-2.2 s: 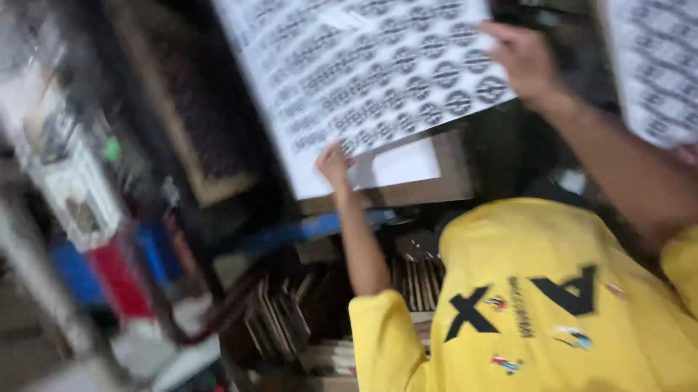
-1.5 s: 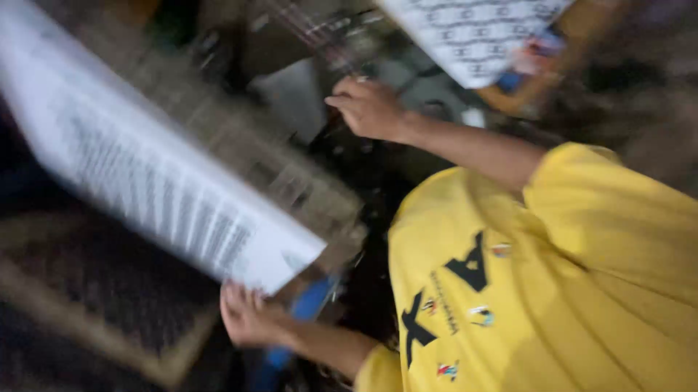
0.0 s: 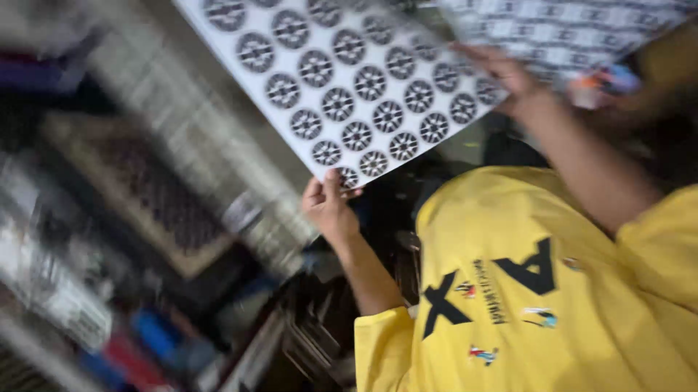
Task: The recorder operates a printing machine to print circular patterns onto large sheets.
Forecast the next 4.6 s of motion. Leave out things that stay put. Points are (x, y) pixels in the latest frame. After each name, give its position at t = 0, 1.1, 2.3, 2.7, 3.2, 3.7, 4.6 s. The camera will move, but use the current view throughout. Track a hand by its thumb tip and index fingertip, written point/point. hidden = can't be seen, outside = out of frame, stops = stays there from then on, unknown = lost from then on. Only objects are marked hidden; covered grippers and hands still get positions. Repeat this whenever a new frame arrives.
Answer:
white sheet with black wheel patterns: (562, 27) (562, 27) outside (241, 98) (247, 117) hidden hidden
white sheet with black wheel patterns: hidden hidden (575, 12) (575, 12) (575, 12) (575, 12) outside
left hand: (332, 169)/(336, 164) (269, 211)/(284, 207) (387, 95)/(389, 87) (291, 179)/(293, 175) (275, 170)/(277, 171) (369, 156)/(378, 156) (488, 25)/(488, 6)
right hand: (478, 66)/(458, 44) (471, 63)/(471, 33) (550, 55)/(549, 28) (390, 66)/(374, 46) (348, 85)/(337, 78) (501, 60)/(519, 10) (636, 20)/(632, 3)

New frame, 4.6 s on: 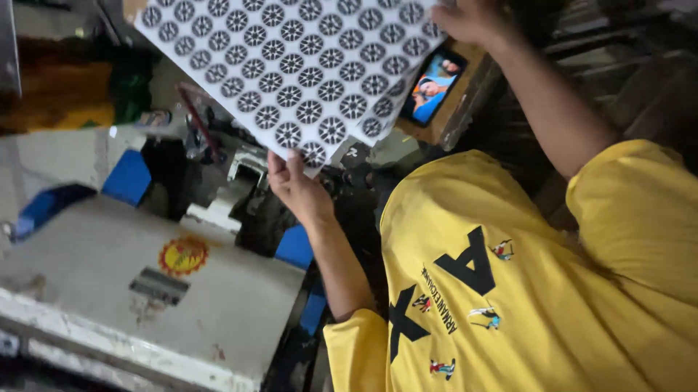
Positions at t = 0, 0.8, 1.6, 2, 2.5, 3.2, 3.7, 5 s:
white sheet with black wheel patterns: (289, 60) (243, 191) hidden hidden hidden hidden hidden hidden
white sheet with black wheel patterns: (380, 118) (380, 118) (380, 118) (380, 118) (288, 36) (236, 219) (197, 249) hidden
white sheet with black wheel patterns: hidden hidden hidden hidden (369, 96) (369, 96) (369, 96) (289, 63)
left hand: (297, 149)/(289, 133) (249, 266)/(255, 264) (296, 272)/(299, 260) (358, 162)/(358, 154) (298, 138)/(295, 129) (259, 257)/(269, 254) (249, 310)/(252, 309) (292, 160)/(278, 140)
right hand: (428, 27)/(416, 15) (254, 190)/(237, 182) (356, 108)/(342, 79) (353, 126)/(341, 103) unknown

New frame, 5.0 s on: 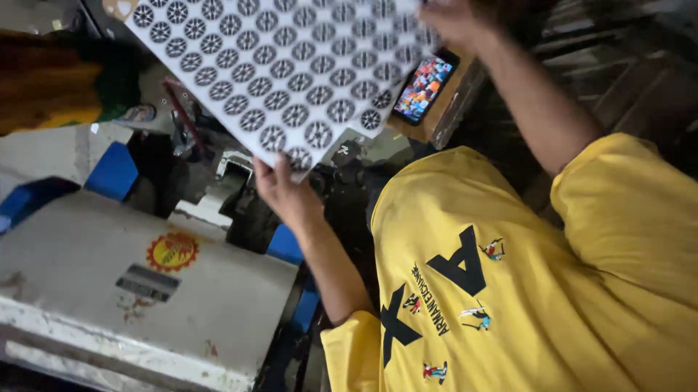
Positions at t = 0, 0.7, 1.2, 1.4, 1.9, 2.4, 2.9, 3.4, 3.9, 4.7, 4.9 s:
white sheet with black wheel patterns: (284, 65) (222, 217) (154, 244) hidden hidden hidden (184, 302) hidden hidden hidden hidden
white sheet with black wheel patterns: (374, 112) (374, 112) (374, 112) (374, 112) (374, 112) outside (212, 221) (219, 223) hidden hidden hidden
white sheet with black wheel patterns: hidden hidden hidden hidden hidden (366, 60) (366, 60) (366, 60) (366, 60) outside outside
left hand: (286, 157)/(272, 138) (245, 259)/(248, 258) (248, 279)/(247, 276) (262, 268)/(266, 259) (358, 145)/(362, 140) (303, 104)/(296, 91) (264, 272)/(274, 265) (247, 246)/(253, 248) (265, 294)/(272, 282) (341, 77)/(343, 69) (313, 98)/(302, 82)
right hand: (409, 33)/(403, 18) (243, 185)/(223, 175) (269, 155)/(252, 156) (332, 103)/(314, 75) (350, 101)/(344, 83) unknown

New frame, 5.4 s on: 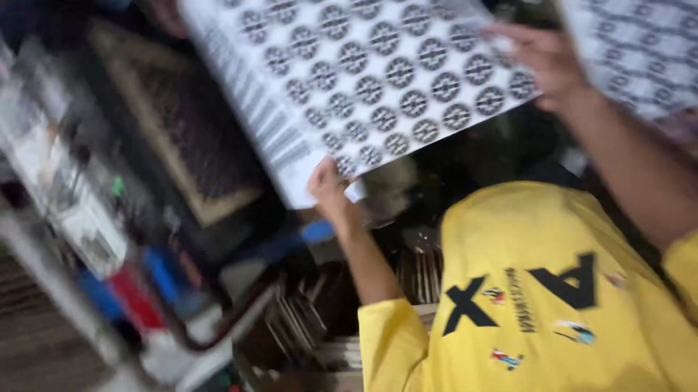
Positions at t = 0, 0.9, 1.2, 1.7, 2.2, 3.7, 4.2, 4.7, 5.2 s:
white sheet with black wheel patterns: (371, 71) (264, 21) hidden hidden hidden hidden hidden hidden hidden
white sheet with black wheel patterns: (638, 49) (638, 49) (638, 49) outside outside hidden hidden hidden hidden
white sheet with black wheel patterns: hidden hidden hidden hidden outside outside outside outside (389, 46)
left hand: (329, 157)/(335, 156) (365, 139)/(368, 140) (513, 114)/(515, 110) (556, 67)/(562, 69) (499, 60)/(498, 38) (524, 105)/(524, 102) (570, 31)/(579, 32) (504, 49)/(504, 29) (339, 111)/(346, 116)
right hand: (505, 53)/(487, 30) (534, 46)/(536, 21) (593, 74)/(617, 19) (647, 35)/outside (678, 59)/(690, 19) (582, 64)/(604, 14) (585, 39)/(595, 7) (651, 29)/outside (456, 20)/outside

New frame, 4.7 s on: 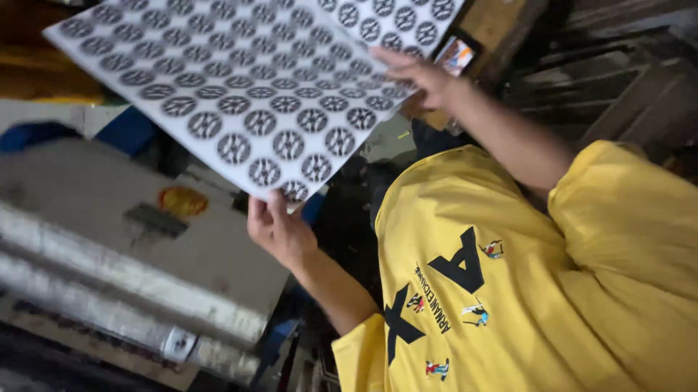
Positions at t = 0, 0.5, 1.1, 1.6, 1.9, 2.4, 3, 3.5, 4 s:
white sheet with black wheel patterns: (240, 82) (231, 178) (135, 223) hidden hidden hidden hidden hidden hidden
white sheet with black wheel patterns: (393, 22) (393, 22) (393, 22) (393, 22) outside (291, 4) (212, 194) (153, 215) hidden
left hand: (274, 190)/(268, 173) (240, 227)/(249, 226) (218, 290)/(218, 281) (368, 156)/(369, 151) (362, 98)/(374, 95) (277, 127)/(276, 111) (240, 222)/(247, 222) (224, 274)/(225, 267) (351, 154)/(355, 156)
right hand: (391, 75)/(379, 48) (258, 145)/(240, 131) (315, 112)/(300, 102) (380, 98)/(371, 60) (363, 97)/(363, 69) (427, 40)/(421, 2) (255, 136)/(236, 120) (294, 138)/(274, 140) (389, 83)/(373, 42)

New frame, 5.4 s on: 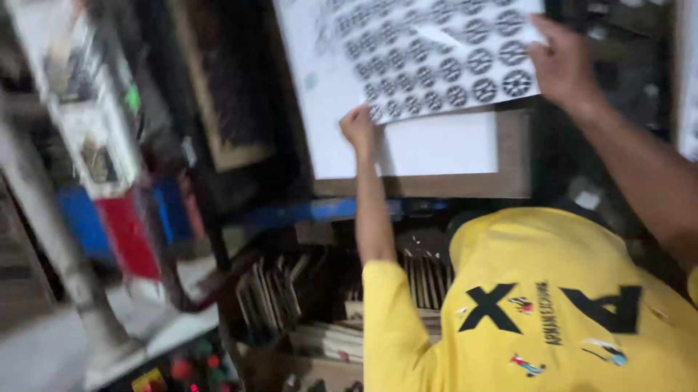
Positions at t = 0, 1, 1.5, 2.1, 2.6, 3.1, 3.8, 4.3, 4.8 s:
white sheet with black wheel patterns: hidden outside outside (596, 28) (460, 37) outside hidden hidden (332, 72)
left hand: (364, 106)/(365, 108) (573, 158)/(570, 156) (672, 113)/(668, 111) (542, 108)/(539, 103) (376, 83)/(375, 88) (377, 107)/(383, 115) (638, 155)/(635, 157) outside (397, 132)/(386, 123)
right hand: (533, 45)/(533, 19) (632, 132)/(674, 87) (686, 107)/outside outside (547, 32)/(551, 2) (612, 57)/(609, 38) (668, 114)/(670, 106) outside (642, 59)/(620, 34)

